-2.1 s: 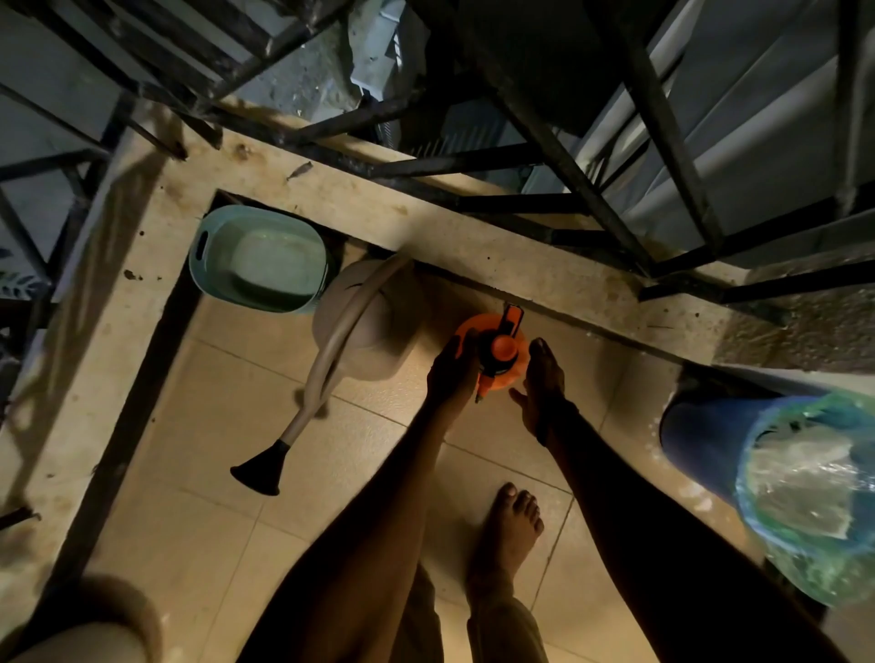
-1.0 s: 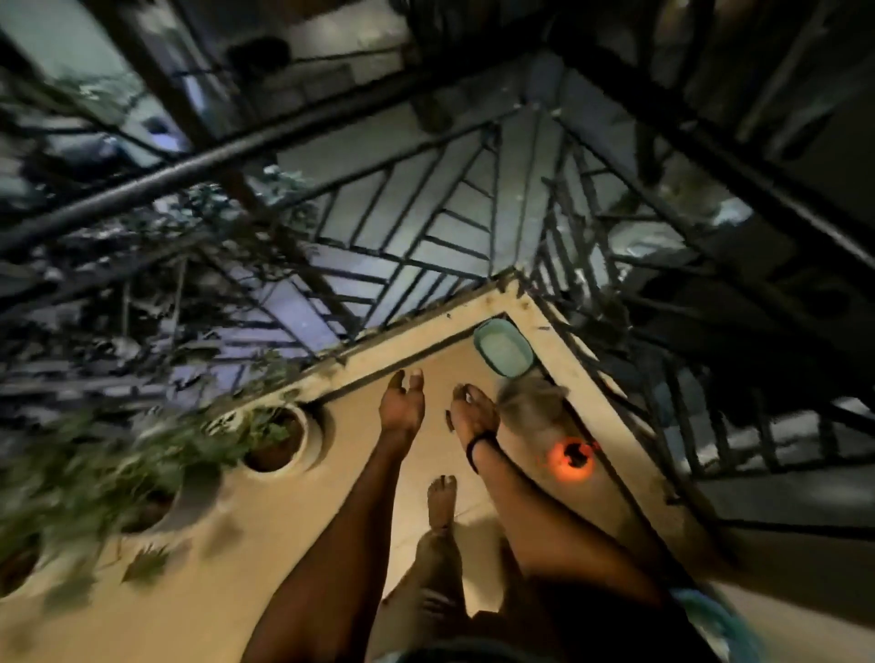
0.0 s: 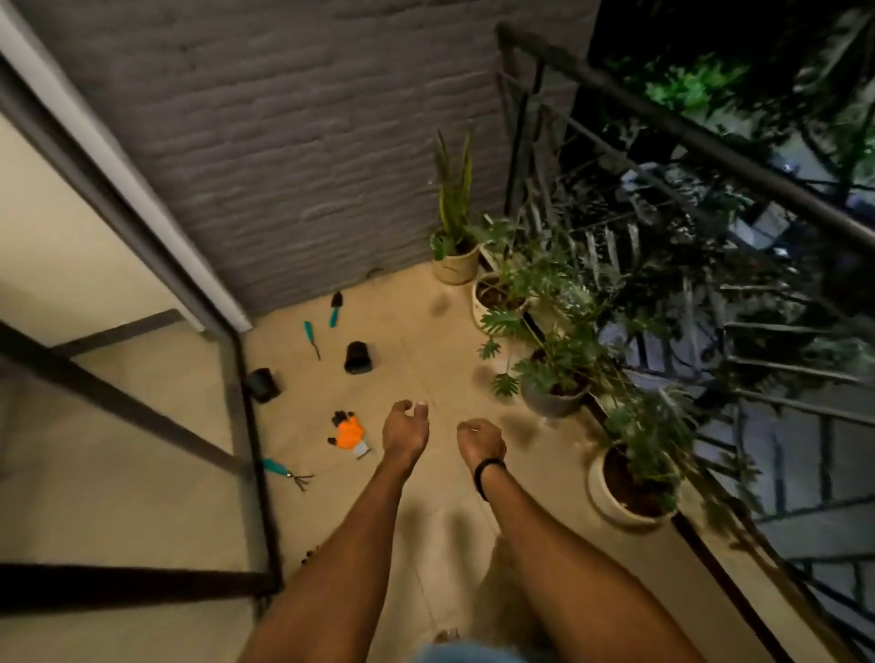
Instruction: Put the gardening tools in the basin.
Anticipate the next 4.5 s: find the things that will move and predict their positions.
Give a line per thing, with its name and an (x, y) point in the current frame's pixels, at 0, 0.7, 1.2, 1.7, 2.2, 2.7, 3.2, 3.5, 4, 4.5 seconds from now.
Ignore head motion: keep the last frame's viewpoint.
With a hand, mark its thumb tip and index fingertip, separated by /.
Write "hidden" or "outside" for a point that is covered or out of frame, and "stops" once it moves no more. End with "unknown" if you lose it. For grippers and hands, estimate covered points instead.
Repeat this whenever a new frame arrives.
teal-handled weeder: (312, 338) (312, 338) (312, 338) (312, 338) (312, 338) (312, 338) (310, 337) (311, 336) (296, 327) (287, 365)
teal-handled trowel: (335, 309) (335, 309) (335, 309) (335, 309) (335, 309) (335, 309) (336, 309) (336, 312) (306, 312) (283, 358)
left hand: (419, 398)/(409, 403) (338, 299)/(337, 314) (312, 255)/(312, 268) (300, 256)/(300, 268) (305, 288)/(303, 298) (319, 331)/(317, 337) (314, 338)/(307, 343) (314, 340)/(312, 341) (303, 325)/(304, 325) (302, 364)/(300, 362)
right hand: (459, 422)/(459, 424) (384, 298)/(385, 303) (352, 251)/(353, 258) (326, 246)/(329, 254) (332, 278)/(332, 279) (335, 315)/(342, 323) (331, 315)/(341, 317) (334, 318)/(341, 321) (310, 318)/(314, 322) (291, 359)/(301, 360)

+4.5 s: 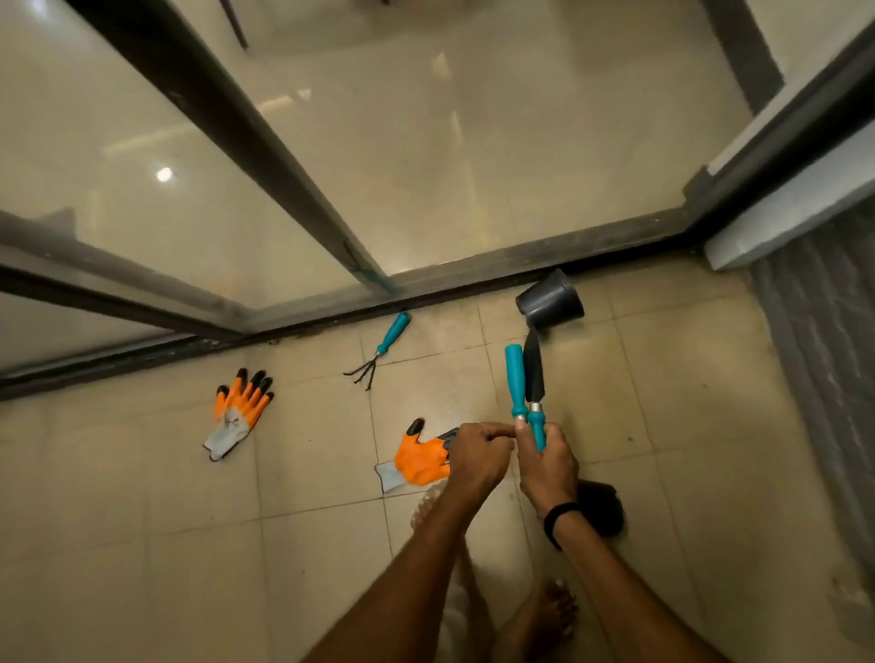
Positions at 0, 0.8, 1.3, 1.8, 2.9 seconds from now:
teal-handled weeder: (517, 396) (441, 369) (414, 376) (143, 464) outside
teal-handled trowel: (535, 391) (447, 365) (419, 368) (120, 456) outside
teal-handled three-prong hand rake: (380, 350) (380, 344) (344, 387) outside outside
left hand: (503, 440)/(519, 431) (390, 349)/(375, 336) (344, 396)/(337, 384) (17, 659)/(21, 601) outside
right hand: (520, 415)/(525, 431) (436, 387)/(445, 391) (414, 398)/(425, 403) (139, 514)/(176, 510) outside

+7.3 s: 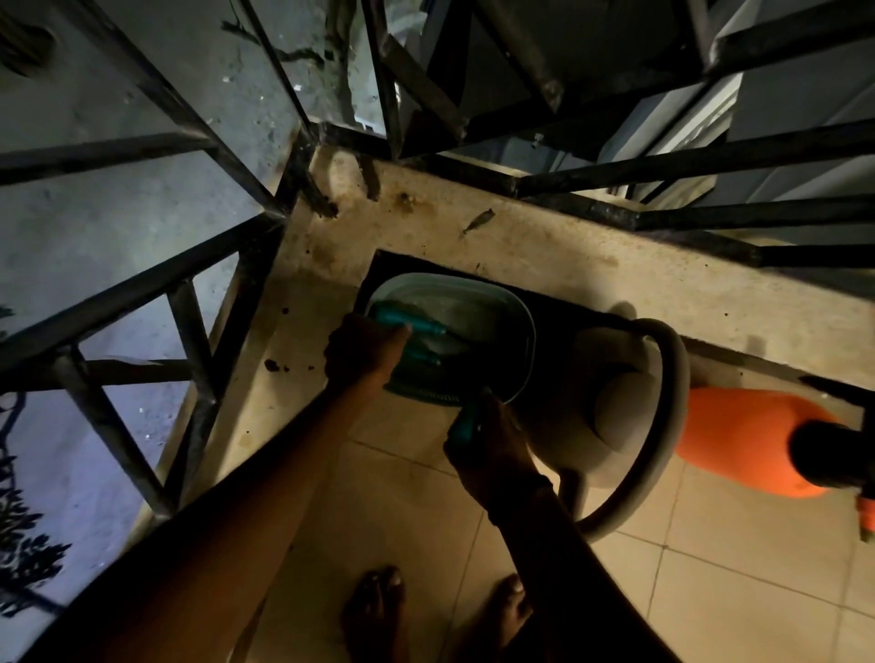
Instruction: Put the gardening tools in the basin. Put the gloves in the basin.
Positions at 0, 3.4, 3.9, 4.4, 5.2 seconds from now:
teal-handled three-prong hand rake: (417, 324) (393, 345) hidden hidden hidden

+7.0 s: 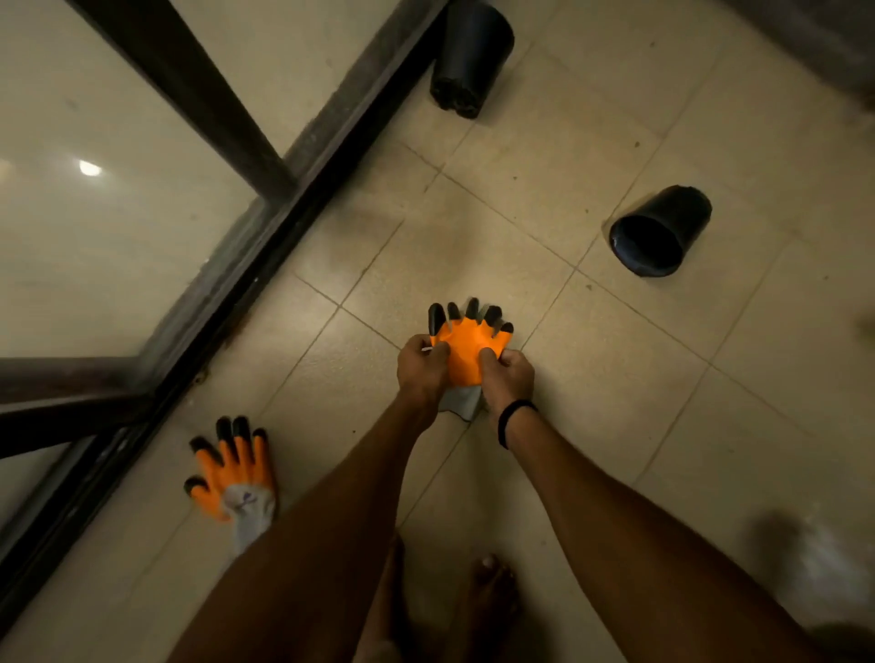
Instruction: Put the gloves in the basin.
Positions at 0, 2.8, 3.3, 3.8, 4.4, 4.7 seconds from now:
orange and grey gardening glove: (466, 353) hidden hidden outside stops

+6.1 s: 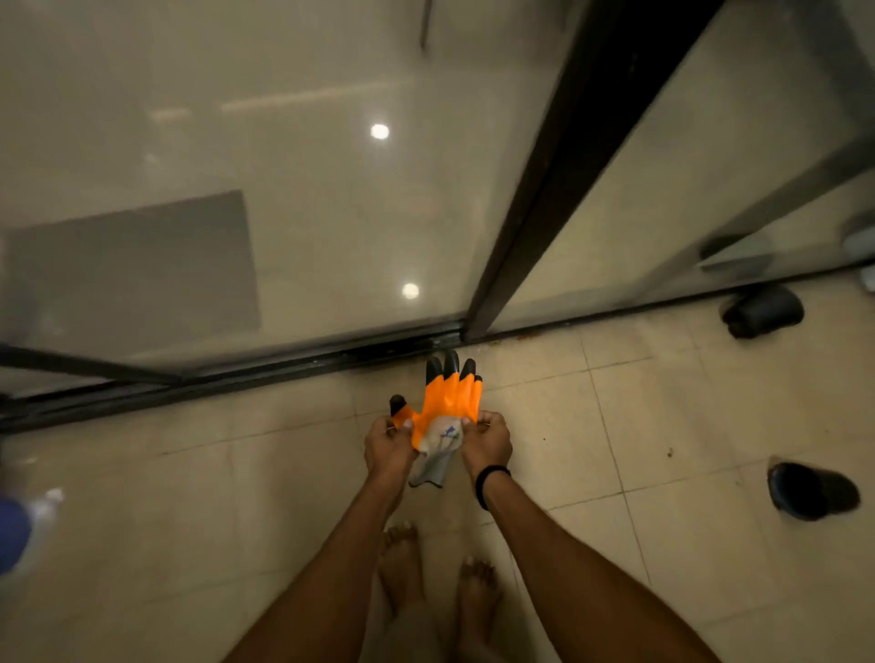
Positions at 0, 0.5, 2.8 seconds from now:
orange and grey gardening glove: (442, 417) outside hidden
left hand: (406, 422)/(405, 429) outside unknown
right hand: (465, 421)/(472, 421) outside unknown

